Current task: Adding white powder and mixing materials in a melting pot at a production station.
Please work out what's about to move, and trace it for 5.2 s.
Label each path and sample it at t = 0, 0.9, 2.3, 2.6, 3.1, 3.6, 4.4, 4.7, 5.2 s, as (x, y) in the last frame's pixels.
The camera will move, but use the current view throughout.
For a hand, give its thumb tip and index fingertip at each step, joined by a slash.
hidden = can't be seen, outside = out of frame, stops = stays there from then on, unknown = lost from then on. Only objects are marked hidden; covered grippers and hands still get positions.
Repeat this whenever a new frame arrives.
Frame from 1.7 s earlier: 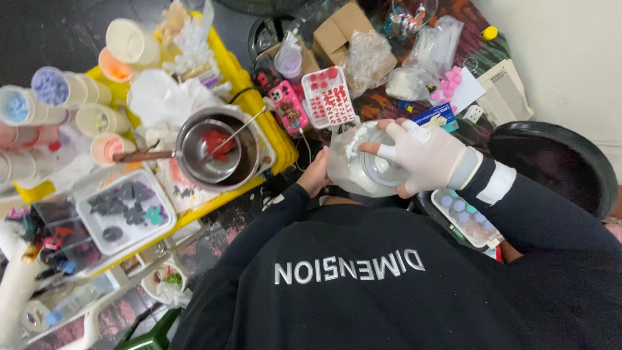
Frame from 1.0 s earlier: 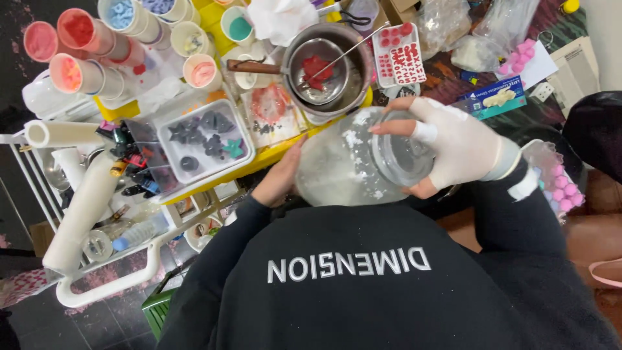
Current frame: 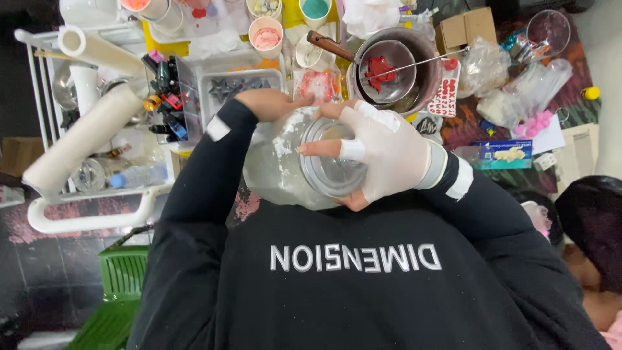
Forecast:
clear glass jar of white powder: (296, 160) (298, 156) (299, 158) (301, 156) (301, 159) (307, 161) (267, 179) (270, 181) (284, 174)
round glass jar lid: (333, 157) (342, 142) (344, 143) (346, 145) (351, 153) (391, 130) (335, 114) (333, 109) (320, 94)
left hand: (303, 106)/(312, 103) (303, 101)/(313, 107) (301, 111)/(312, 113) (303, 109)/(313, 112) (307, 111)/(315, 119) (301, 113)/(310, 115) (249, 142)/(263, 134) (254, 145)/(268, 136) (278, 118)/(291, 122)
right hand: (346, 195)/(302, 151) (338, 131)/(351, 123) (347, 135)/(351, 117) (345, 132)/(356, 129) (354, 148)/(363, 144) (412, 118)/(415, 111) (330, 110)/(341, 101) (326, 111)/(335, 99) (339, 135)/(336, 130)

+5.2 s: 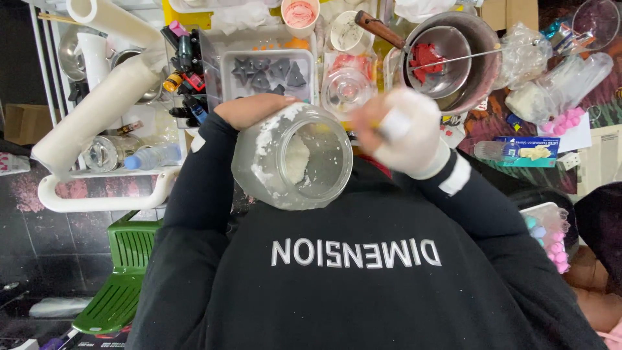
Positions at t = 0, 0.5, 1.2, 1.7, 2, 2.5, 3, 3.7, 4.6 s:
clear glass jar of white powder: (292, 157) (292, 145) (296, 142) (300, 143) (300, 144) (305, 144) (310, 139) (313, 145) (315, 135)
metal spoon: hidden hidden hidden hidden hidden hidden hidden (355, 135) (371, 128)
left hand: (291, 98)/(303, 104) (301, 91)/(311, 97) (305, 88)/(311, 96) (314, 89)/(317, 98) (316, 92)/(319, 100) (321, 93)/(327, 96) (316, 87)/(325, 87) (303, 97)/(313, 91) (317, 80)/(318, 86)
right hand: (359, 122)/(358, 116) (318, 121)/(305, 122) (315, 137)/(307, 130) (323, 149)/(308, 141) (320, 150)/(307, 144) (324, 154)/(313, 152) (346, 138)/(347, 136) (378, 123)/(381, 123) (402, 116)/(403, 119)

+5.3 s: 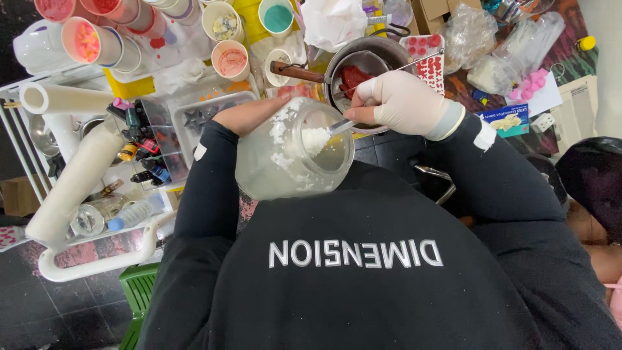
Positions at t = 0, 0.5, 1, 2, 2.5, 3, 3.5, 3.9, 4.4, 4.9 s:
metal spoon: (328, 133) (346, 105) (373, 81) (362, 93) (357, 97) (357, 101) (364, 97) (366, 98) (368, 98) (382, 74)
left hand: (283, 100)/(290, 101) (278, 98)/(289, 104) (270, 102)/(280, 99) (274, 99)/(284, 104) (275, 99)/(284, 101) (275, 93)/(286, 103) (275, 93)/(284, 101) (274, 95)/(282, 101) (277, 97)/(283, 101) (276, 101)/(281, 101)
right hand: (349, 118)/(354, 120) (380, 87)/(384, 90) (404, 70)/(411, 72) (372, 90)/(382, 82) (378, 93)/(383, 89) (384, 110)/(382, 107) (395, 123)/(391, 112) (385, 122)/(389, 113) (387, 120)/(391, 112) (418, 92)/(424, 99)

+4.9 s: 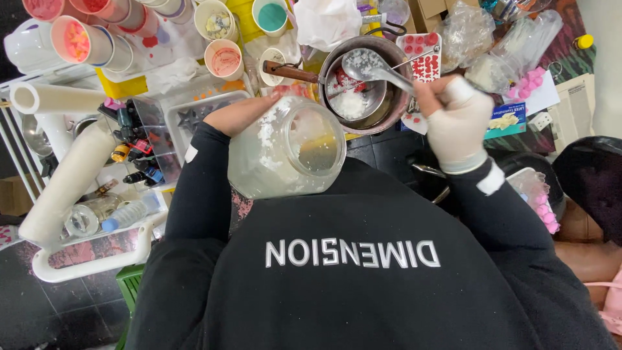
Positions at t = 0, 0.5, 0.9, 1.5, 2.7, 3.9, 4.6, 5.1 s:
clear glass jar of white powder: (286, 149) (283, 154) (277, 156) (277, 154) (287, 150) (285, 153) (284, 157) (276, 162)
metal spoon: (379, 71) (300, 154) hidden hidden (318, 141) (364, 77) (351, 126) hidden
left hand: (272, 99)/(278, 99) (275, 99)/(281, 107) (275, 101)/(278, 109) (277, 98)/(280, 107) (278, 96)/(283, 103) (276, 98)/(280, 103) (272, 104)/(278, 109) (261, 109)/(276, 113)
right hand: (415, 88)/(422, 96) (328, 167)/(321, 161) (299, 156)/(279, 152) (313, 154)/(306, 149) (342, 125)/(351, 125) (404, 100)/(391, 86) (395, 120)/(401, 117) (294, 165)/(281, 161)

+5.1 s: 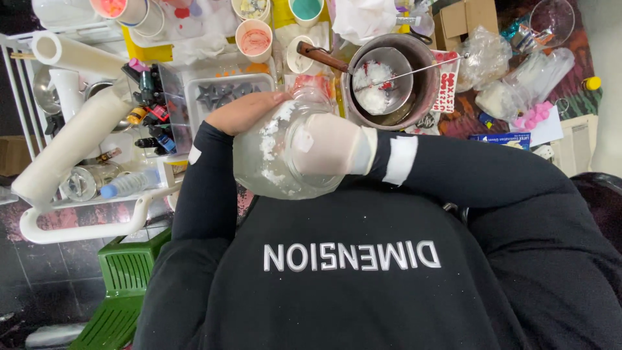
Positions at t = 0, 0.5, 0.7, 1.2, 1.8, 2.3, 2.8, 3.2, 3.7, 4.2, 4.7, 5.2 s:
clear glass jar of white powder: (285, 151) (277, 158) (277, 158) (264, 163) (256, 166) (263, 157) (264, 154) (263, 159) (263, 160) (265, 161) (266, 167) (300, 164)
round glass jar lid: (311, 94) (311, 94) (311, 94) (319, 93) (324, 103) (307, 141) (289, 147) (303, 152) (302, 148) (312, 143) (312, 157) (339, 167)
left hand: (280, 95)/(293, 102) (266, 103)/(282, 111) (254, 108)/(270, 111) (243, 112)/(268, 118) (234, 117)/(267, 120) (256, 103)/(272, 109) (259, 101)/(268, 103) (265, 106)/(267, 120) (264, 107)/(265, 119) (260, 111)/(263, 123) (257, 118)/(266, 120) (280, 130)/(291, 111)
right hand: (305, 156)/(293, 151) (314, 167)/(292, 167) (326, 121)/(310, 112) (311, 116)/(315, 97) (329, 96)/(333, 84) (320, 128)/(321, 119) (299, 142)/(302, 135) (310, 152)/(308, 145) (314, 145)/(313, 141) (314, 153)/(318, 120) (324, 194)/(289, 136) (361, 199)/(308, 167)

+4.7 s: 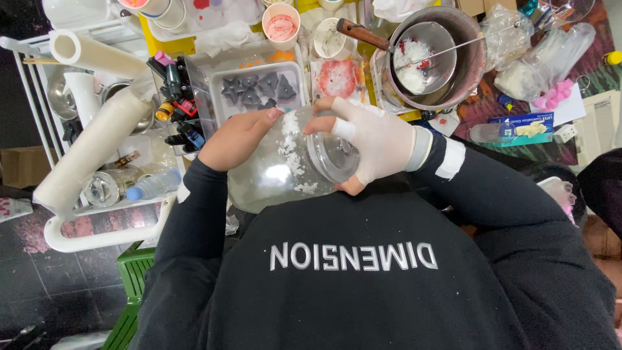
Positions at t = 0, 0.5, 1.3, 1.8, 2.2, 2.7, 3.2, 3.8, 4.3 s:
clear glass jar of white powder: (287, 162) (317, 155) (448, 155) (499, 146) (516, 112) (546, 61) (538, 68) (529, 66) (525, 66)
round glass jar lid: (335, 151) (359, 157) (465, 166) (510, 152) (521, 112) (553, 60) (543, 66) (536, 62) (532, 66)
left hand: (273, 113)/(279, 115) (300, 124)/(307, 104) (434, 130)/(441, 109) (460, 124)/(464, 121) (477, 106)/(483, 100) (485, 91)/(489, 86) (483, 92)/(487, 90) (482, 89)/(485, 88) (480, 81)/(483, 80)
right hand: (344, 187)/(309, 130) (384, 191)/(333, 161) (483, 206)/(469, 163) (498, 168)/(530, 130) (515, 119)/(551, 91) (547, 63)/(590, 33) (540, 64)/(581, 38) (534, 64)/(566, 37) (512, 78)/(533, 58)

